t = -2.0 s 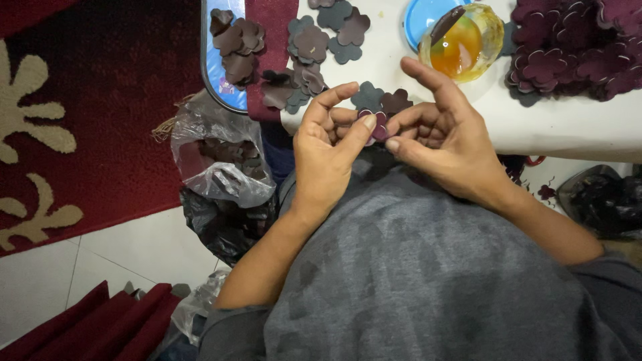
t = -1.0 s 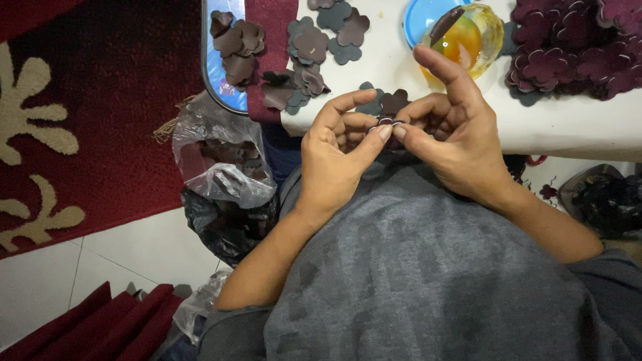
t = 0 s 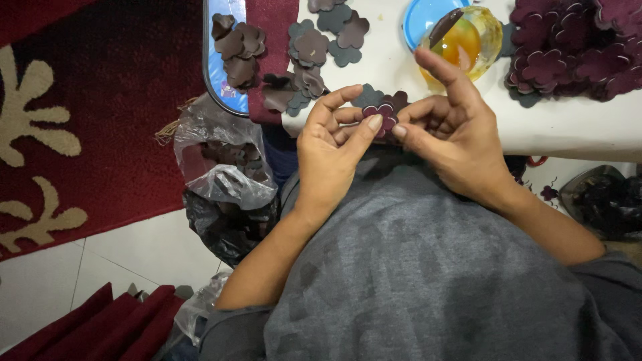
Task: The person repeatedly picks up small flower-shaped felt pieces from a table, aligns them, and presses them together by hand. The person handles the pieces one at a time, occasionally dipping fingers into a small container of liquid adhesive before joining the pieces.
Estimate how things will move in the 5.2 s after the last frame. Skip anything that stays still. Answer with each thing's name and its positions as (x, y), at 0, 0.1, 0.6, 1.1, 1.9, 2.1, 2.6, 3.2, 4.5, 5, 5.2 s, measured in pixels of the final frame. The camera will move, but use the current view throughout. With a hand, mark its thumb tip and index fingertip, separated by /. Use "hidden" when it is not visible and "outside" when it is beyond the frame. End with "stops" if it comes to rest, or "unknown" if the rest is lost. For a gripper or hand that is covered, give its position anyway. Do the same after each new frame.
maroon flower cutout with white back: (379, 119) (382, 119) (374, 124) (376, 124) (390, 115) (389, 120) (379, 148) (393, 137) (370, 114) (371, 110) (371, 108)
brown flower cutout: hidden hidden hidden hidden hidden hidden (347, 112) (299, 1) hidden hidden hidden
brown flower cutout: hidden hidden hidden hidden hidden hidden hidden hidden (354, 83) (348, 70) (348, 61)
left hand: (374, 121)/(360, 89) (378, 125)/(366, 92) (378, 126)/(366, 92) (379, 127)/(370, 96) (377, 119)/(378, 101) (374, 119)/(372, 95) (328, 102)/(324, 80) (301, 32)/(294, 12) (338, 74)/(345, 61) (332, 67)/(328, 42) (349, 92)/(354, 76)
right hand: (398, 133)/(421, 52) (403, 126)/(426, 50) (409, 120)/(425, 51) (404, 124)/(435, 49) (404, 118)/(440, 56) (403, 127)/(431, 71) (406, 149)/(452, 86) (418, 142)/(480, 67) (382, 115)/(378, 32) (384, 106)/(379, 9) (383, 106)/(381, 9)

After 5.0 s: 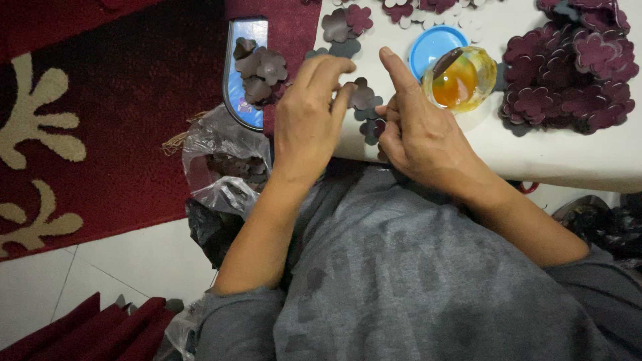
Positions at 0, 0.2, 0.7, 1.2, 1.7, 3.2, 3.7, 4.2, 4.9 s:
maroon flower cutout with white back: (379, 127) (379, 125) (383, 121) (382, 117) (402, 160) (403, 139) (400, 141) (398, 143) (394, 147)
brown flower cutout: hidden hidden hidden (332, 93) (391, 140) (397, 139) (391, 144) (392, 145) hidden
left hand: (348, 90)/(346, 70) (360, 112)/(365, 99) (332, 73)/(336, 64) (318, 84)/(311, 71) (385, 147)/(380, 111) (384, 145)/(395, 122) (373, 144)/(385, 115) (377, 145)/(380, 111) (374, 146)/(367, 105)
right hand: (389, 124)/(390, 48) (388, 125)/(390, 48) (391, 123)/(395, 42) (397, 119)/(433, 39) (423, 155)/(444, 70) (421, 135)/(447, 69) (416, 138)/(445, 74) (413, 139)/(444, 72) (410, 143)/(444, 77)

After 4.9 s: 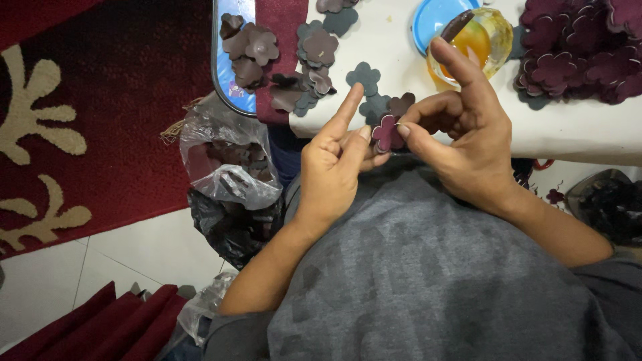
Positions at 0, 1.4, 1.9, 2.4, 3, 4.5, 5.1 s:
maroon flower cutout with white back: (387, 133) (392, 134) (391, 135) (385, 134) (405, 133) (439, 116) (396, 63)
brown flower cutout: hidden hidden hidden hidden hidden (414, 121) (327, 74)
left hand: (365, 133)/(356, 86) (386, 137)/(362, 87) (385, 137)/(368, 93) (376, 133)/(354, 93) (396, 136)/(367, 81) (401, 126)/(391, 87) (322, 81)/(307, 52)
right hand: (405, 128)/(443, 48) (406, 133)/(432, 53) (403, 131)/(431, 54) (413, 127)/(439, 50) (417, 139)/(440, 57) (453, 116)/(478, 38) (405, 71)/(435, 9)

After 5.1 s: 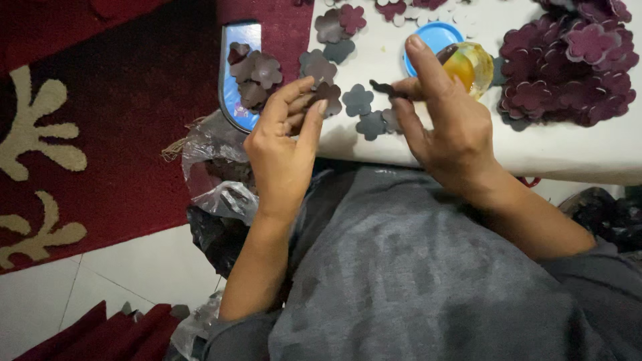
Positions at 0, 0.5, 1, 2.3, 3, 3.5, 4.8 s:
maroon flower cutout with white back: (387, 90) hidden hidden (416, 51) (427, 70) (415, 79) hidden
brown flower cutout: (326, 98) (328, 69) hidden hidden hidden hidden hidden
gray-backed flower cutout: hidden outside outside (407, 32) hidden hidden (352, 68)
left hand: (322, 104)/(308, 79) (324, 81)/(321, 59) (340, 68)/(337, 43) (399, 50)/(394, 13) (402, 77)/(398, 29) (401, 82)/(400, 40) (364, 79)/(358, 40)
right hand: (396, 96)/(419, 47) (434, 90)/(484, 18) outside (439, 72)/outside (446, 66)/outside (425, 87)/outside (459, 111)/(500, 60)

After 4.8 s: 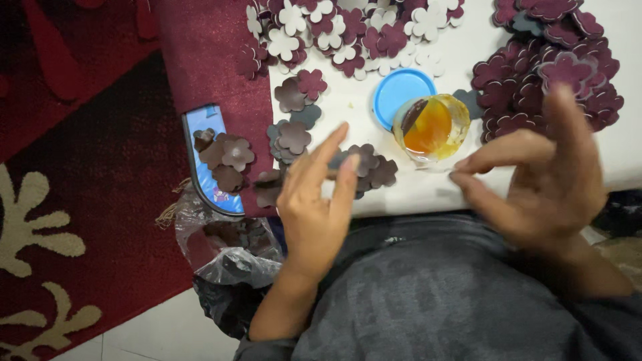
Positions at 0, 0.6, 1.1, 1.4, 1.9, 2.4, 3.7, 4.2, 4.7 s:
maroon flower cutout with white back: hidden (386, 173) (382, 164) (385, 159) (398, 166) (404, 174) (427, 172) (423, 174) (420, 177)
brown flower cutout: hidden hidden hidden hidden hidden hidden (362, 159) (326, 139) (320, 135)
left hand: (355, 164)/(340, 130) (372, 175)/(352, 131) (368, 171)/(351, 128) (370, 170)/(350, 126) (378, 172)/(359, 127) (384, 178)/(368, 134) (364, 176)/(345, 151) (329, 155)/(301, 124) (358, 180)/(340, 153)
right hand: (462, 176)/(497, 127) (418, 169)/(442, 128) (409, 180)/(430, 133) (425, 199)/(449, 151) (445, 213)/(449, 184) (426, 183)/(408, 175) (447, 172)/(480, 141) (442, 174)/(471, 144) (441, 177)/(468, 147)

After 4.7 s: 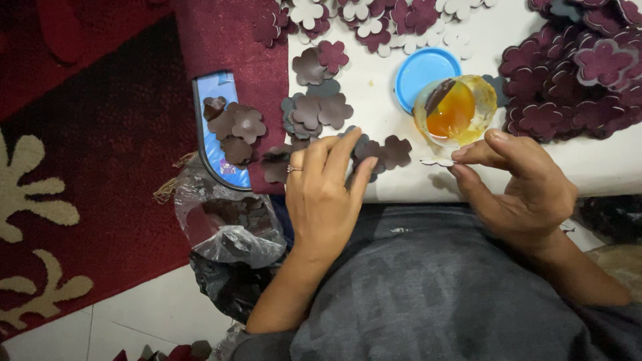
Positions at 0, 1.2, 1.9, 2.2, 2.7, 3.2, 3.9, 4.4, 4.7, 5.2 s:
maroon flower cutout with white back: (437, 160) (414, 180) (436, 188) (465, 173) (427, 190) (423, 191) (417, 193) (416, 195) (415, 196) (413, 191)
brown flower cutout: (369, 153) (367, 173) (390, 167) (401, 174) (414, 176) (412, 186) (407, 191) (406, 194) hidden hidden
left hand: (371, 160)/(357, 130) (375, 153)/(364, 143) (364, 157)/(370, 162) (374, 167)/(378, 170) (394, 175)/(387, 144) (399, 183)/(396, 146) (395, 183)/(394, 147) (392, 181)/(393, 146) (397, 185)/(392, 146) (410, 201)/(389, 146)
right hand: (458, 162)/(495, 129) (429, 181)/(449, 152) (460, 187)/(483, 118) (486, 165)/(516, 102) (450, 185)/(467, 114) (442, 192)/(456, 112) (433, 194)/(441, 116) stops

